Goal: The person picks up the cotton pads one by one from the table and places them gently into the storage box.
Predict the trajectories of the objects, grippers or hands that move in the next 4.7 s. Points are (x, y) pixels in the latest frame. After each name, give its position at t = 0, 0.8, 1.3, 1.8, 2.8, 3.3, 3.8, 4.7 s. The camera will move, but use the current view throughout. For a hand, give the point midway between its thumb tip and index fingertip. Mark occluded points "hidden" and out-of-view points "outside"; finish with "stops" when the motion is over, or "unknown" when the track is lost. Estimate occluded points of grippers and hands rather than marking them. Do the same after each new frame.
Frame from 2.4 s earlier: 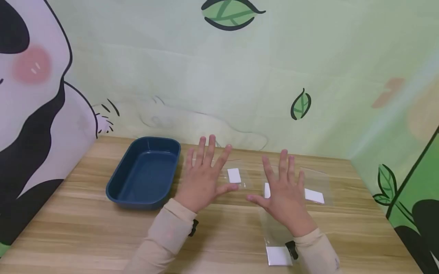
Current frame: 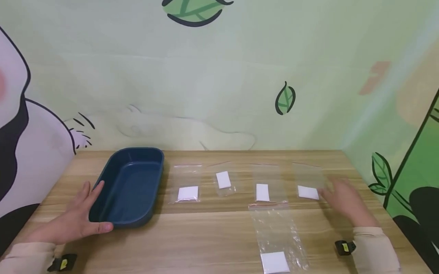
clear zip bag with white cotton pad: (309, 184) (309, 183) (318, 180) (307, 179) (302, 179) (303, 173) (298, 168) (276, 167)
left hand: (114, 195) (116, 189) stops
right hand: (312, 177) (312, 192) (312, 185) (309, 176) (298, 177) (299, 175) (295, 169) (276, 165)

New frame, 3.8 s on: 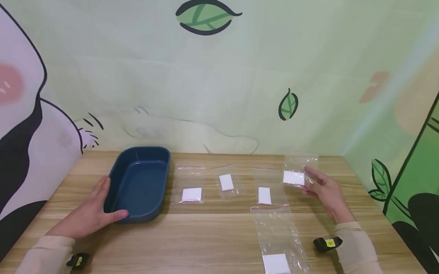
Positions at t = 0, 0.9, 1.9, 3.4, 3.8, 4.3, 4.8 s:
clear zip bag with white cotton pad: (300, 172) (278, 170) (241, 167) (170, 182) (166, 183) (152, 180) (141, 180)
right hand: (296, 173) (279, 168) (247, 162) (180, 176) (175, 180) (162, 174) (147, 172)

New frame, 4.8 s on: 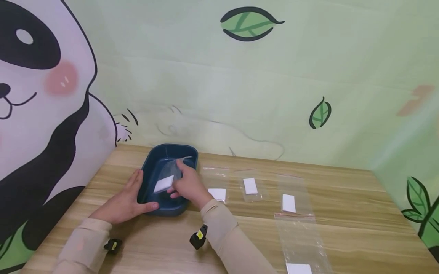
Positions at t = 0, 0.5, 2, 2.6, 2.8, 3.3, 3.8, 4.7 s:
right hand: (176, 169) (167, 174) (188, 165) (242, 175) (261, 181) (299, 199) (303, 212) (299, 218)

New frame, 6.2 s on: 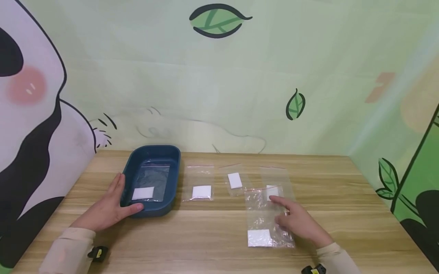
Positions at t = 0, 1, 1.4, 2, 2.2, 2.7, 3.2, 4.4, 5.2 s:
large clear zip bag with white cotton pad: (268, 218) (268, 199) (260, 192) (246, 185) (241, 183) (223, 179) (201, 176) (174, 176) (150, 182)
right hand: (266, 201) (268, 186) (264, 179) (252, 175) (248, 174) (231, 169) (212, 165) (182, 165) (156, 168)

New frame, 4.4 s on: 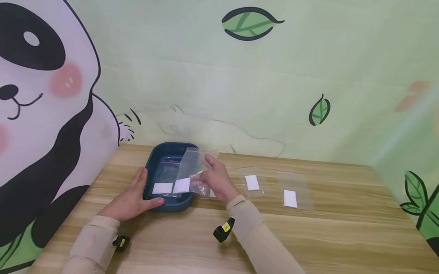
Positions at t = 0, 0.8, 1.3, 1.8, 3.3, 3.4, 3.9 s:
large clear zip bag with white cotton pad: (195, 174) (170, 178) (167, 178) (168, 178) stops
right hand: (201, 163) (176, 165) (172, 160) (180, 155) (258, 174) (260, 174) (273, 175)

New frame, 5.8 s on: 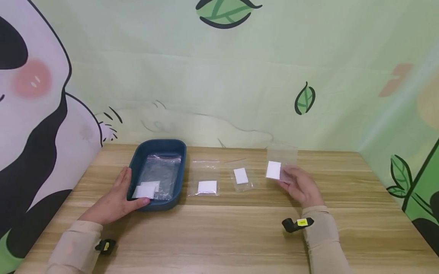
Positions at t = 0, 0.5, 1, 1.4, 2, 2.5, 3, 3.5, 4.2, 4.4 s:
clear zip bag with white cotton pad: (281, 163) (261, 156) (228, 151) (197, 157) (171, 161) (162, 165) (154, 171) (152, 172) (154, 177) (154, 179)
right hand: (277, 164) (259, 158) (228, 152) (202, 157) (177, 157) (168, 162) (159, 167) (155, 171) stops

